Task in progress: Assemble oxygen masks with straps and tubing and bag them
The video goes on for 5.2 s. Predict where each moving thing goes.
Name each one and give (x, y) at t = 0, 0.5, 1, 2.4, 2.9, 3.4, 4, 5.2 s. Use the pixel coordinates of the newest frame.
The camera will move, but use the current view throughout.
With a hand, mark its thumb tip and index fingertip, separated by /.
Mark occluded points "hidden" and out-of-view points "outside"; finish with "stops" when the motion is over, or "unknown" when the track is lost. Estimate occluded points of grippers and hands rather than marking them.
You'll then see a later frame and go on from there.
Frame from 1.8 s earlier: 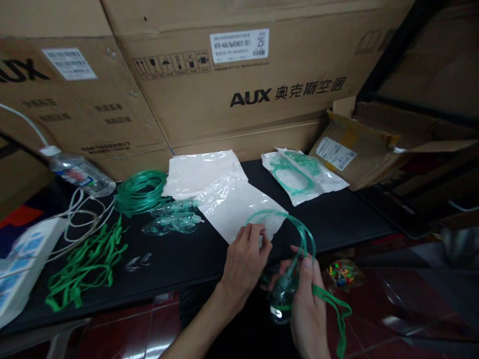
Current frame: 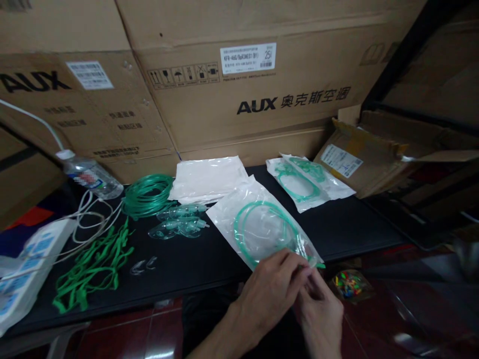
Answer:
white and clear packaging pouch: (263, 231) (265, 237) (264, 236) (266, 234) (267, 237) (270, 240) (266, 237) (268, 237)
oxygen mask with coiled green tubing and strap: (271, 237) (268, 242) hidden (262, 232) hidden hidden (263, 234) (265, 234)
left hand: (306, 271)/(309, 270) (308, 271)/(311, 269) (315, 279)/(320, 276) (297, 270)/(298, 269) (297, 279)/(298, 278) (304, 285)/(304, 284) (287, 269)/(290, 271) (289, 271)/(292, 276)

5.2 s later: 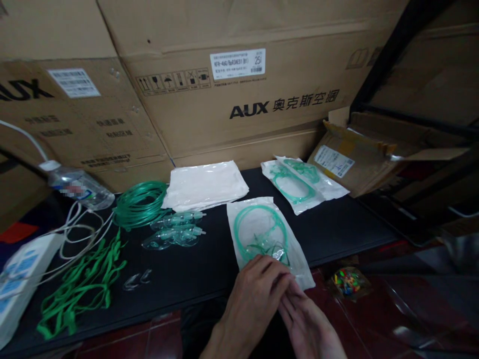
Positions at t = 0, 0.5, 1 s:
right hand: (300, 294)/(289, 284) (299, 276)/(286, 259) unknown

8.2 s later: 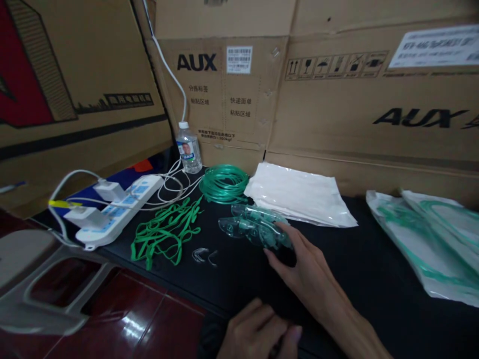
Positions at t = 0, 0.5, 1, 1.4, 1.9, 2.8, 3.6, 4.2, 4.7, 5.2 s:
clear green oxygen mask: (271, 237) (318, 271) (336, 295) (331, 302) (330, 308) (338, 312) (337, 314) (338, 316) (338, 318) (353, 318)
small metal nose clip: (213, 258) (213, 258) (248, 256) (294, 268) (302, 288) (298, 287) (302, 299) (299, 294) (302, 300) (319, 287)
left hand: (290, 321)/(290, 342) (212, 272)/(212, 246) (253, 269)/(251, 251) (297, 280)/(304, 267) (305, 289)/(316, 285) (300, 291)/(309, 281) (300, 287)/(311, 286) (307, 310)/(317, 290) (304, 307)/(324, 304) (326, 292)/(321, 306)
right hand: (268, 247)/(270, 224) (303, 285)/(310, 256) (319, 302)/(313, 277) (317, 318)/(314, 296) (318, 317)/(319, 318) (320, 319)/(323, 320) (319, 325)/(319, 315) (319, 331)/(317, 304) (311, 322)/(313, 305) (325, 317)/(329, 298)

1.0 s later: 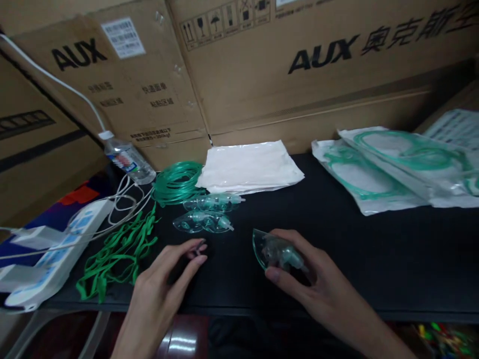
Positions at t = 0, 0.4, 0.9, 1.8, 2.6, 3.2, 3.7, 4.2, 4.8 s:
clear green oxygen mask: (275, 254) (272, 263) (275, 268) (281, 269) (279, 272) (278, 273) (278, 275) (287, 271) (269, 251)
small metal nose clip: (200, 249) (241, 244) (251, 259) (249, 260) (253, 269) (250, 266) (254, 271) (264, 252) (258, 241)
left hand: (204, 260)/(204, 243) (245, 254)/(248, 240) (253, 260)/(261, 252) (251, 263)/(256, 251) (250, 259)/(258, 255) (260, 277)/(261, 257) (258, 276)/(268, 267) (267, 256)/(269, 269) (256, 241)/(254, 229)
right hand: (264, 267)/(261, 245) (266, 281)/(260, 263) (269, 280)/(267, 281) (269, 281)/(270, 282) (269, 287)/(264, 279) (267, 293)/(255, 271) (259, 288)/(256, 272) (270, 279)/(264, 262) (272, 252)/(262, 245)

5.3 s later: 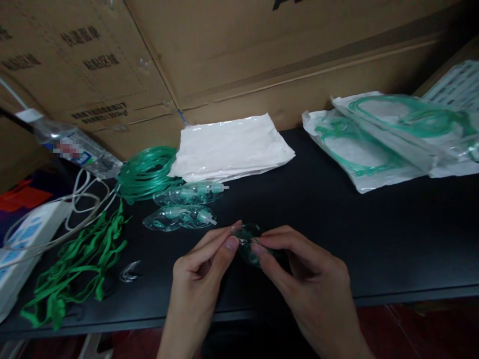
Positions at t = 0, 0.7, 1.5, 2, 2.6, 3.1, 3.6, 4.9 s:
clear green oxygen mask: (250, 244) (244, 244) (252, 250) (250, 258) (255, 318) (255, 279) hidden (325, 236)
small metal nose clip: (244, 241) (242, 245) (248, 249) (247, 258) (252, 286) (258, 260) hidden (350, 223)
green elastic strap: hidden hidden hidden hidden hidden hidden (57, 265) (239, 225)
left hand: (238, 238)/(242, 226) (237, 246)/(238, 239) (243, 247)/(237, 239) (247, 256)/(241, 227) (258, 298)/(245, 293) (215, 278)/(221, 259) (90, 249)/(96, 252) (208, 290)/(228, 268)
right hand: (255, 249)/(252, 251) (249, 253)/(237, 245) (251, 250)/(242, 244) (247, 264)/(239, 265) (256, 310)/(259, 308) (265, 271)/(256, 258) unknown

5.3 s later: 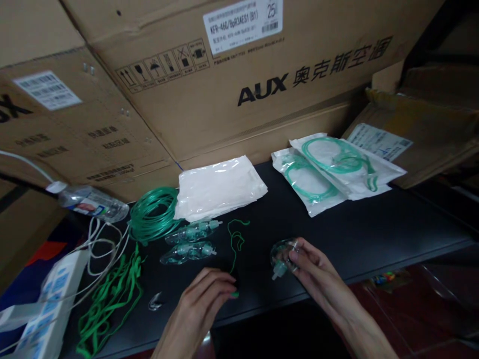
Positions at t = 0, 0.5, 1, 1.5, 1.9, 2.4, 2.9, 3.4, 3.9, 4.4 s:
clear green oxygen mask: (283, 256) (284, 254) (285, 271) (288, 282) (287, 291) (284, 299) (282, 290) (263, 279) (262, 280) (253, 277)
small metal nose clip: (295, 245) (297, 247) (296, 260) (299, 277) (299, 281) (291, 281) (284, 276) (265, 260) (265, 264) hidden
green elastic strap: (236, 249) (240, 244) (240, 237) (242, 241) (242, 243) (239, 246) (242, 251) (240, 251) (240, 253) (245, 264)
left hand: (230, 292)/(238, 295) (249, 264)/(258, 261) (255, 265)/(253, 271) (261, 269)/(266, 268) (257, 276)/(264, 273) (255, 286)/(266, 287) (261, 300)/(270, 274) (259, 287)/(266, 271) (255, 288)/(265, 278) (251, 287)/(258, 277)
right hand: (290, 252)/(291, 251) (297, 252)/(297, 254) (287, 272)/(290, 270) (283, 292)/(278, 279) (289, 300)/(276, 292) (282, 297)/(275, 297) (277, 286)/(274, 273) (268, 285)/(261, 277) (275, 286)/(266, 284) (296, 280)/(293, 283)

